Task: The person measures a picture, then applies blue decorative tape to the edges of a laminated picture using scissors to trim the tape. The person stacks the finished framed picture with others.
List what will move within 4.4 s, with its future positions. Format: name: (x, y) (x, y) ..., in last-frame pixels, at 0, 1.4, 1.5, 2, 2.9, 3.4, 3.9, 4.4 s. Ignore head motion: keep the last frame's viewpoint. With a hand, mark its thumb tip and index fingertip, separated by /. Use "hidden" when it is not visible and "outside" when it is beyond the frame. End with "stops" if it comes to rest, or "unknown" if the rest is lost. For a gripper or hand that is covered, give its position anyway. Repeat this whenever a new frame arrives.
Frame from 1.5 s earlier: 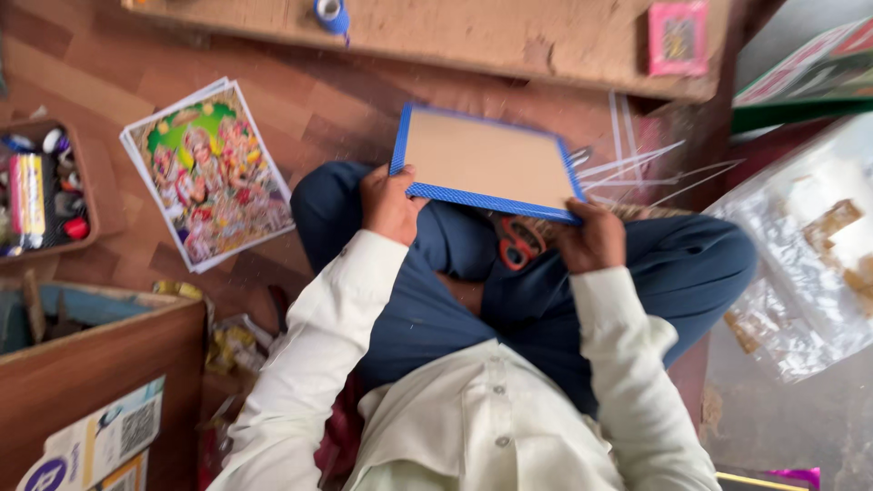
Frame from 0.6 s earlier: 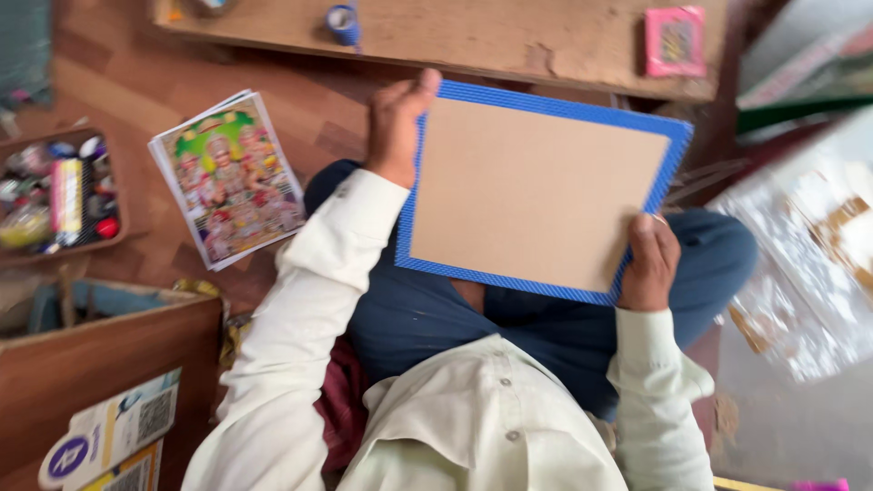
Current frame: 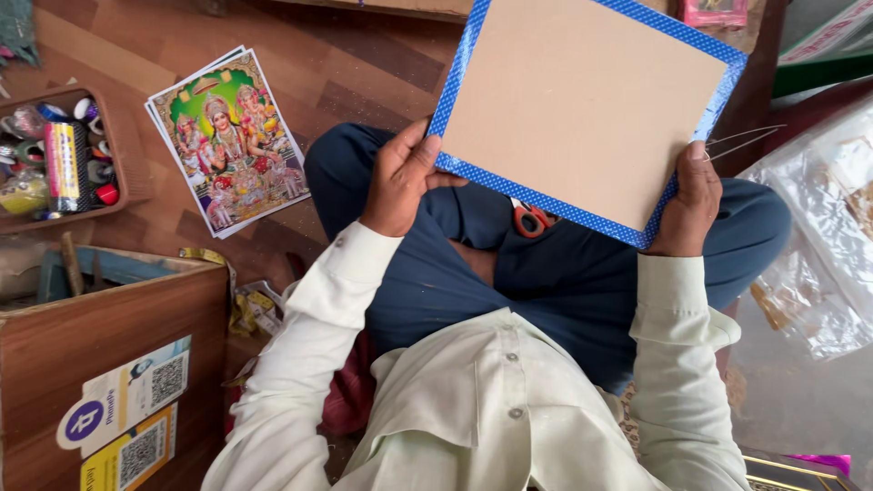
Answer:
blue-bordered deity picture board: (584, 109) (521, 102) (517, 100) (536, 132) (575, 89) (525, 5) outside outside
left hand: (434, 136)/(454, 121) (449, 92)/(457, 73) (447, 97)/(456, 77) (465, 121)/(474, 103) (401, 76)/(488, 76) (421, 36)/(437, 22) (385, 29)/(402, 12) (390, 27)/(409, 3)
right hand: (698, 150)/(671, 137) (536, 246)/(544, 196) (533, 236)/(546, 194) (544, 232)/(560, 201) (744, 104)/(718, 86) outside outside (637, 2)/outside

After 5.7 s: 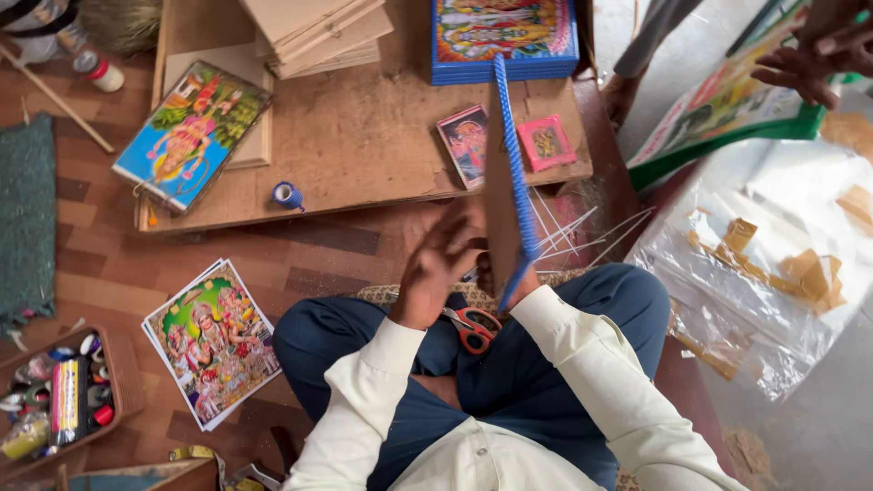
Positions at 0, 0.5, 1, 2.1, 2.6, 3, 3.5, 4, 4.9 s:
blue-bordered deity picture board: (509, 184) (478, 222) (502, 48) (501, 30) (499, 29) hidden hidden hidden hidden
orange-handled scissors: (467, 323) (467, 323) (467, 323) (467, 323) (467, 323) (467, 323) (463, 330) (457, 322) (459, 301)
left hand: (440, 260)/(452, 208) (394, 242)/(405, 231) (435, 89)/(435, 76) (443, 91)/(428, 53) (437, 86)/(439, 71) (453, 270)/(449, 250) (477, 352)/(483, 334) (459, 303)/(461, 295) (418, 240)/(413, 237)
right hand: (493, 228)/(468, 238) (576, 232)/(562, 217) (573, 76)/(576, 54) (565, 90)/(589, 59) (560, 79)/(574, 57) (531, 241)/(529, 215) (501, 271)/(504, 262) (475, 327)/(476, 305) (469, 196)/(493, 154)

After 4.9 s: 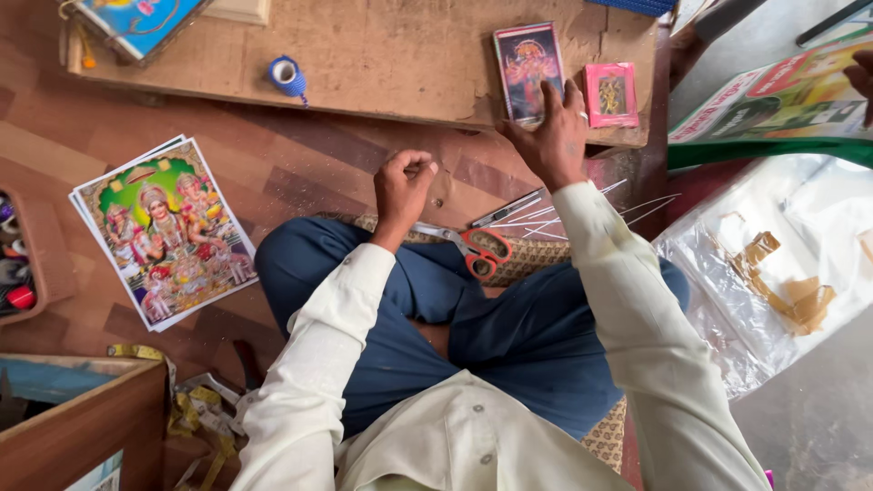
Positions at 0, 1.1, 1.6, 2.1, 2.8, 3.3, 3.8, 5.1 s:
small framed deity picture: (529, 72) (470, 97) (448, 93) (430, 60) (436, 80) (436, 74) (444, 80) (432, 72)
metal utility knife: (507, 210) (507, 210) (507, 210) (499, 209) (535, 46) (518, 43) (483, 39) (641, 61)
left hand: (431, 165)/(425, 160) (462, 116)/(459, 101) (432, 91)/(431, 85) (422, 65)/(414, 50) (409, 44)/(420, 56) (420, 52)/(427, 30) (438, 56)/(440, 37) (407, 45)/(411, 27)
right hand: (500, 128)/(542, 84) (509, 136)/(508, 121) (513, 182)/(513, 164) (522, 214)/(514, 210) (505, 36)/(536, 38) (488, 37)/(493, 27) (451, 37)/(450, 25) (599, 57)/(597, 46)

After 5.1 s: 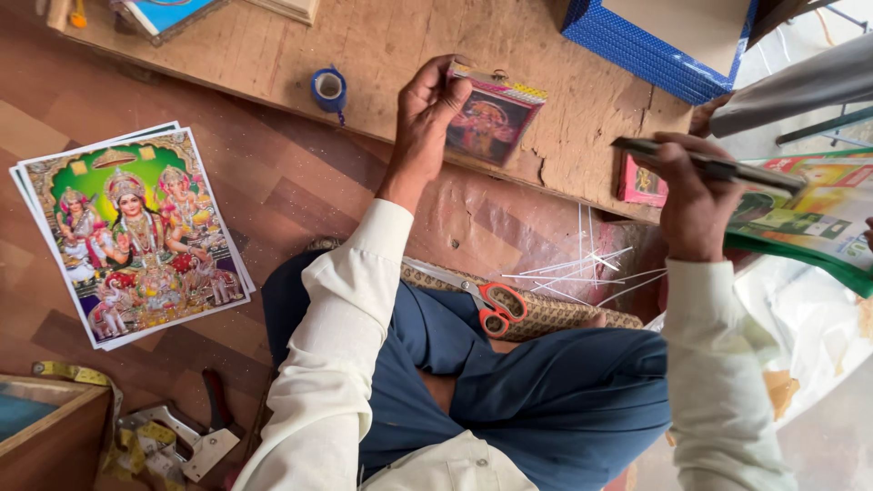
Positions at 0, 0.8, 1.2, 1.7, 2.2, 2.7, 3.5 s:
small framed deity picture: (488, 120) (484, 129) (481, 128) (481, 130) (481, 134) (469, 120) (506, 124)
metal utility knife: (709, 164) (573, 139) (566, 135) (566, 133) (562, 132) (582, 182) (583, 145)
left hand: (464, 84)/(469, 66) (447, 70)/(444, 70) (446, 70)/(447, 72) (450, 71)/(454, 76) (450, 73)/(453, 78) (422, 64)/(442, 79) (479, 99)/(435, 55)
right hand: (660, 145)/(657, 132) (554, 116)/(555, 89) (533, 114)/(541, 90) (540, 115)/(546, 93) (530, 112)/(536, 92) (544, 167)/(552, 151) (529, 155)/(542, 168)

